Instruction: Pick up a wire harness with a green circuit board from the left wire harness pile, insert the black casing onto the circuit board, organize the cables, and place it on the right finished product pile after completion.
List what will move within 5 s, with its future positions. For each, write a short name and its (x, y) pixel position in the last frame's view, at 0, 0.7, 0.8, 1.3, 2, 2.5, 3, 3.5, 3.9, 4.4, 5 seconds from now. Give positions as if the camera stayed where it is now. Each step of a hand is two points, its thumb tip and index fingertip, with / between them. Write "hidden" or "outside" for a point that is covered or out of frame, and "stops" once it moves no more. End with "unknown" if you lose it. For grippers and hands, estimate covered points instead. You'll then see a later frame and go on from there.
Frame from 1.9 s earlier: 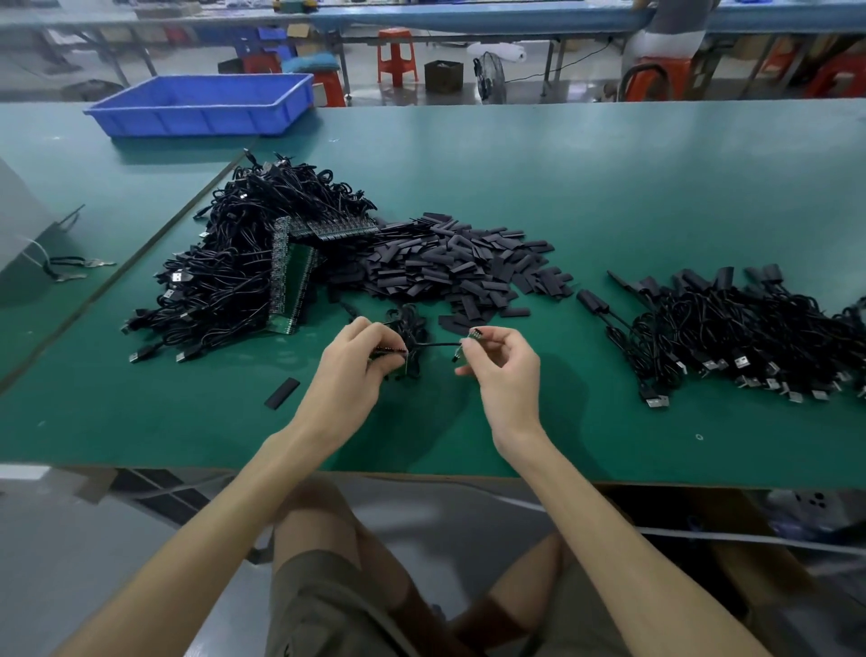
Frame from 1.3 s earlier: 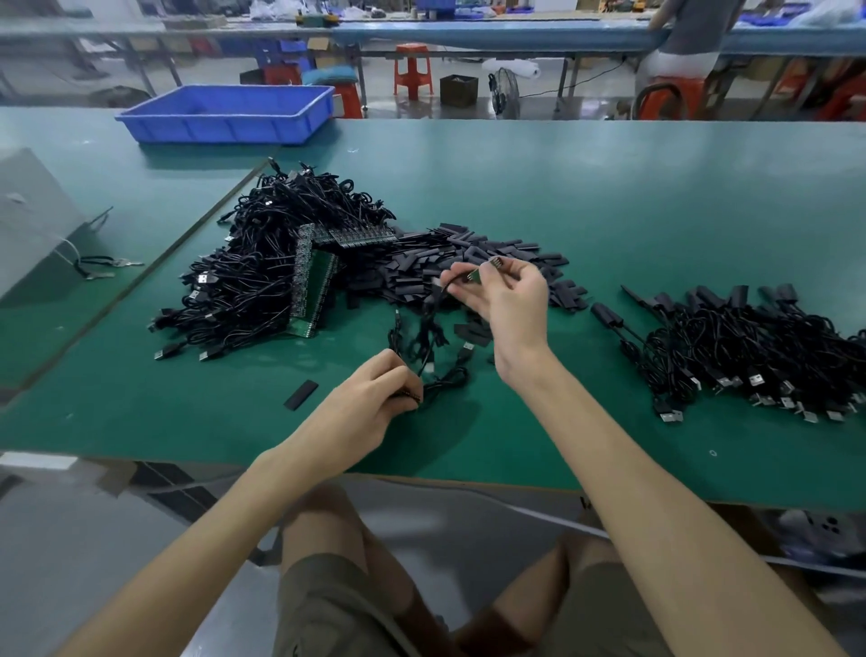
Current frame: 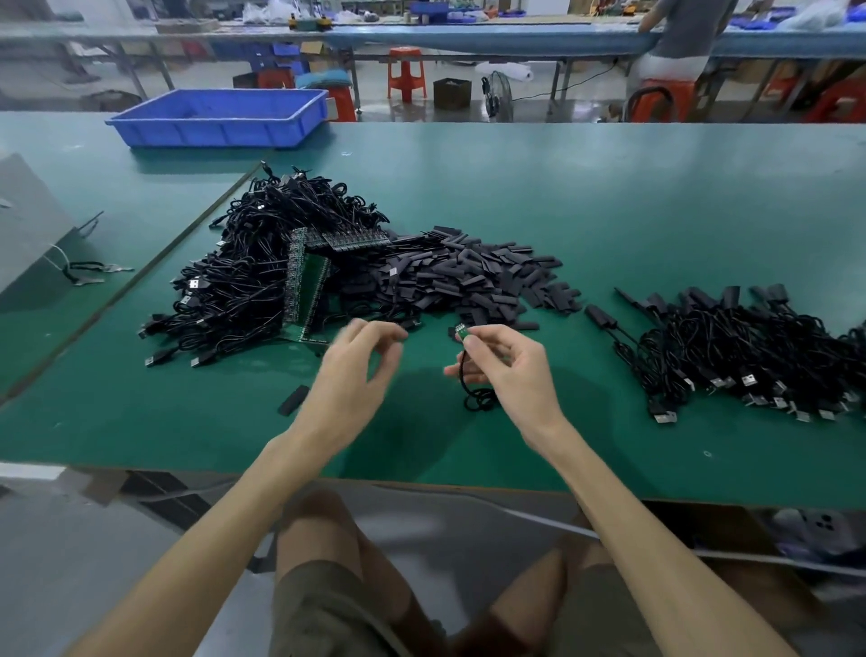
black USB cable with green circuit board: (472, 377) (485, 389) (485, 391) (481, 391) (479, 392) (483, 390) (483, 390) (488, 383) stops
flat black casing sleeve: (294, 400) (294, 400) (294, 400) (294, 400) (294, 400) (349, 383) (408, 366) (421, 370) (436, 375) stops
left hand: (394, 349)/(402, 341) (431, 366)/(432, 370) (429, 365)/(429, 370) (428, 357)/(426, 367) (399, 370)/(400, 379) (315, 395)/(296, 403) (416, 370)/(422, 367) (413, 368)/(436, 369) (438, 377)/(435, 374) (444, 388)/(442, 368) (446, 391)/(445, 375)
right hand: (466, 341)/(461, 340) (445, 379)/(442, 394) (448, 379)/(450, 399) (439, 386)/(441, 383) (445, 384)/(443, 401) (451, 374)/(443, 396) (453, 379)/(457, 402) (459, 366)/(453, 385) stops

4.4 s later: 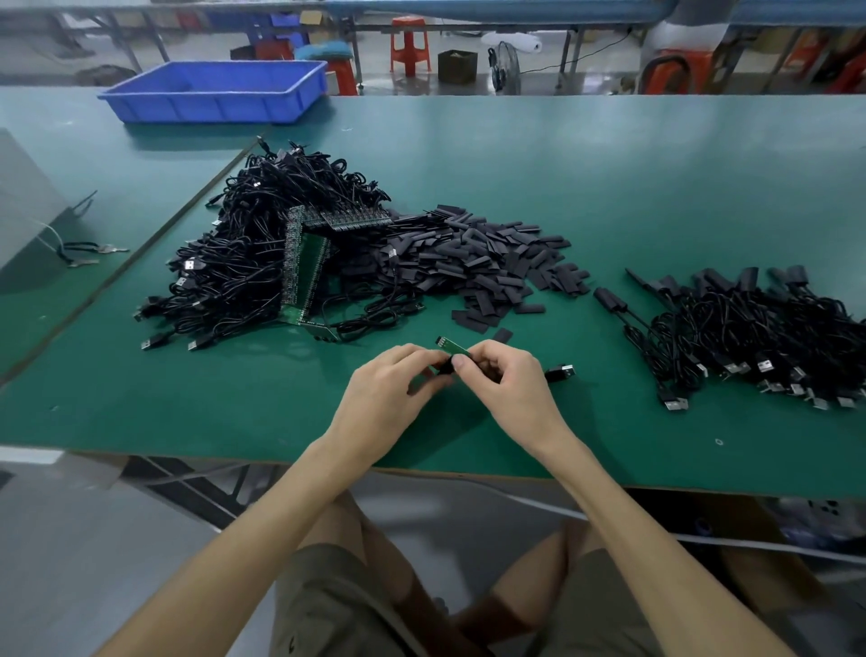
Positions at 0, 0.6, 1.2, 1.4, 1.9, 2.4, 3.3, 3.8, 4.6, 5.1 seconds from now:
left hand: (447, 377)/(445, 356) (450, 380)/(448, 364) (443, 379)/(447, 362) (438, 373)/(444, 357) (443, 377)/(447, 363) (440, 374)/(451, 359) (440, 375)/(440, 370) (443, 381)/(443, 376) (441, 377)/(456, 368) (441, 372)/(454, 367)

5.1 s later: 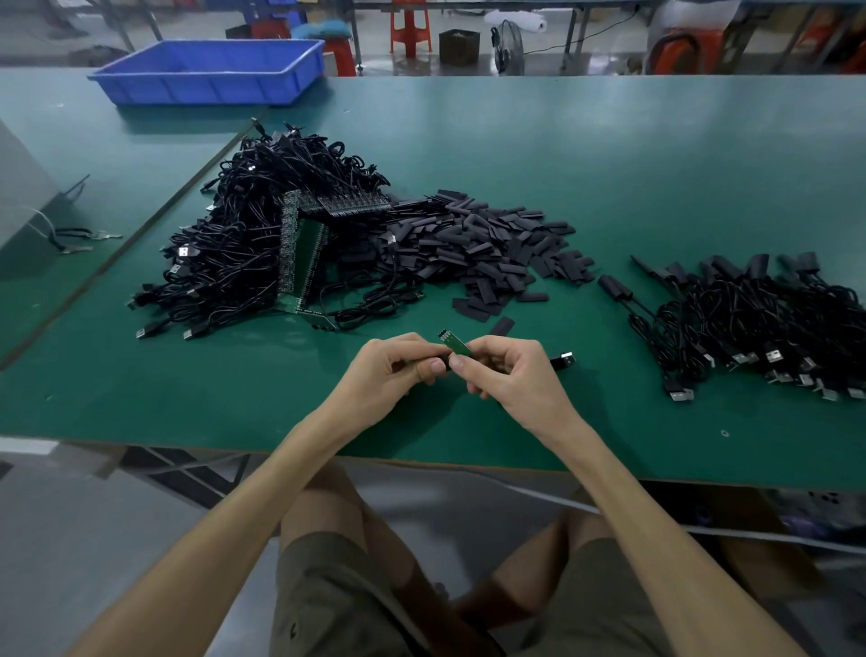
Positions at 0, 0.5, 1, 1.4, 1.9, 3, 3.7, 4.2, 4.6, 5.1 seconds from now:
flat black casing sleeve: (442, 360) (441, 360) (435, 364) (435, 364) (430, 363) (423, 354) (426, 361) stops
left hand: (440, 361)/(454, 355) (439, 361)/(454, 350) (451, 374)/(443, 353) (442, 371)/(444, 356) (436, 366)/(438, 359) (419, 355)/(421, 348) (417, 360)/(426, 349) (427, 363)/(432, 353) stops
right hand: (451, 360)/(447, 365) (451, 358)/(447, 363) (456, 360)/(458, 371) (455, 363)/(465, 377) (452, 362)/(461, 375) (450, 360)/(463, 393) (450, 362)/(469, 397) (457, 353)/(475, 390) (459, 351)/(475, 389) (450, 360)/(469, 395)

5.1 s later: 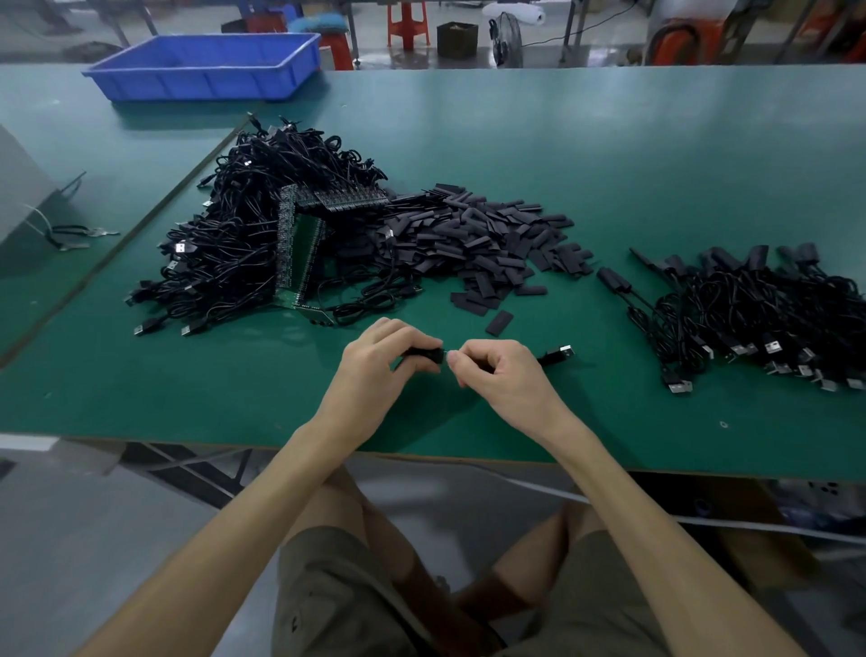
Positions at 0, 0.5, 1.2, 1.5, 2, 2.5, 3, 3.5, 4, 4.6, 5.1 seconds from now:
flat black casing sleeve: (425, 355) (422, 347) (430, 357) (434, 358) (434, 351) (425, 356) (436, 341) (435, 343) (433, 345) (433, 346) (429, 356)
left hand: (430, 360)/(434, 348) (422, 351)/(422, 338) (432, 362)/(435, 350) (435, 359)/(444, 357) (434, 348)/(436, 348) (438, 369)/(440, 351) (434, 351)/(430, 329) (429, 348)/(430, 333) (432, 348)/(435, 337) (431, 353)/(433, 343) (441, 367)/(445, 351)
right hand: (449, 353)/(469, 388) (453, 351)/(453, 353) (451, 361)/(452, 369) (450, 355)/(453, 372) (455, 357)/(453, 351) (455, 360)/(454, 358) (461, 350)/(461, 350) (460, 354)/(460, 353) (457, 358)/(457, 360) (455, 362)/(457, 364) (454, 362)/(451, 363)

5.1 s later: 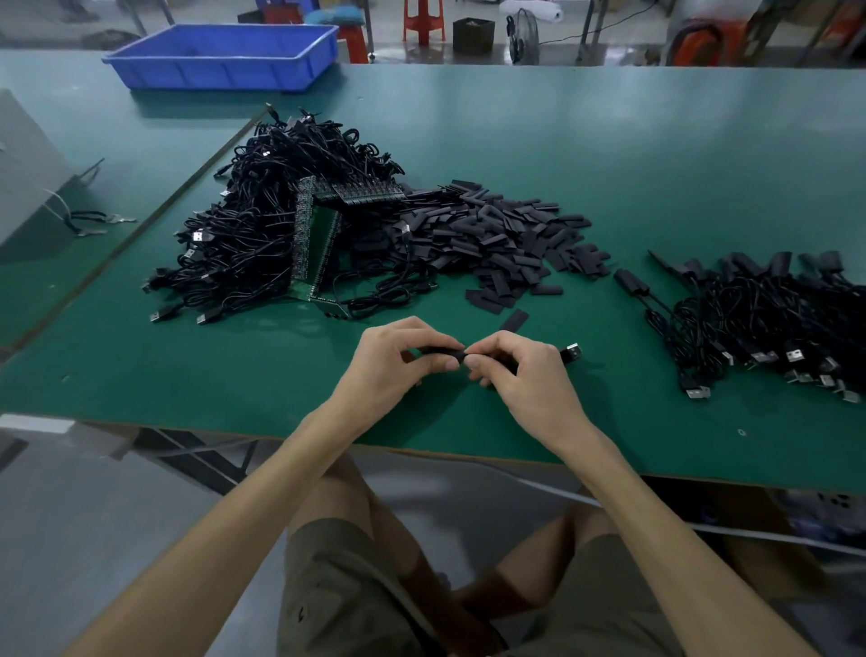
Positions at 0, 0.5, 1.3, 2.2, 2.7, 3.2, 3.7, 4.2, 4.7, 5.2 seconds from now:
black USB cable with green circuit board: (503, 359) (504, 360) (501, 357) (497, 359) (508, 352) (506, 352) (506, 353) (530, 365) (530, 349) (626, 323)
flat black casing sleeve: (444, 352) (449, 354) (454, 354) (451, 356) (455, 338) (456, 340) (455, 337) (448, 343) (466, 361) (576, 298)
left hand: (456, 364)/(461, 348) (452, 361)/(460, 349) (455, 355)/(463, 349) (452, 353)/(457, 365) (434, 338)/(448, 331) (433, 337)/(440, 338) (435, 331)/(438, 336) (441, 341)/(445, 347) stops
right hand: (470, 359)/(466, 361) (468, 350)/(468, 365) (470, 346)/(475, 360) (465, 352)/(472, 365) (480, 340)/(483, 353) (478, 339)/(483, 355) (475, 337)/(476, 337) (459, 372)/(444, 360) (519, 350)/(511, 340) (597, 312)/(612, 298)

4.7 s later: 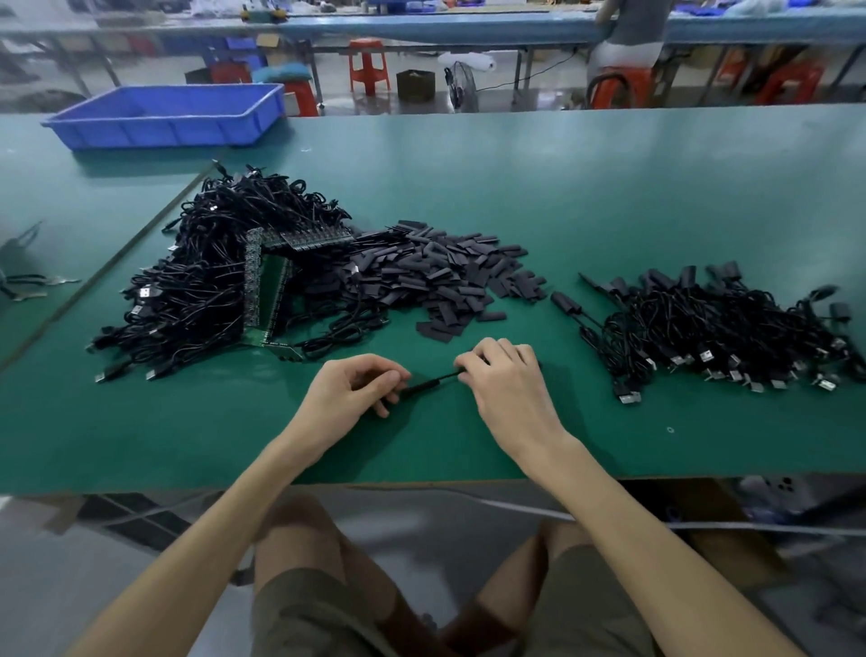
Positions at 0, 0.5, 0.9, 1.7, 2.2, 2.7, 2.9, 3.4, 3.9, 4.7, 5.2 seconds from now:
black USB cable with green circuit board: (474, 370) (559, 338) (549, 359) (617, 334) stops
flat black casing sleeve: (421, 387) (518, 319) (499, 319) hidden hidden hidden hidden hidden hidden hidden hidden
bunch of black cables with joined circuit boards: (333, 337) (333, 337) (333, 337) (333, 337) (329, 336) (379, 331) (378, 331) (386, 334) (386, 351) (360, 349) (312, 354)
black USB cable with green circuit board: hidden hidden hidden hidden hidden hidden hidden (405, 345) (418, 339) (412, 319) (459, 364)
left hand: (395, 377)/(405, 376) (391, 374)/(402, 375) (390, 375)/(402, 376) (385, 372)/(399, 371) (294, 358)/(289, 337) (395, 359)/(398, 350) (397, 369)/(390, 357) (394, 371)/(394, 361) (343, 369)/(359, 364) (362, 370)/(362, 334) (375, 350)/(376, 330)
right hand: (471, 373)/(462, 364) (537, 330)/(549, 316) (472, 359)/(491, 318) (549, 317)/(563, 297) (540, 329)/(541, 313) (411, 370)/(407, 343) (402, 375)/(398, 361) (407, 377)/(416, 377) (443, 340)/(447, 336) (453, 299)/(453, 295) (443, 312)/(441, 315)

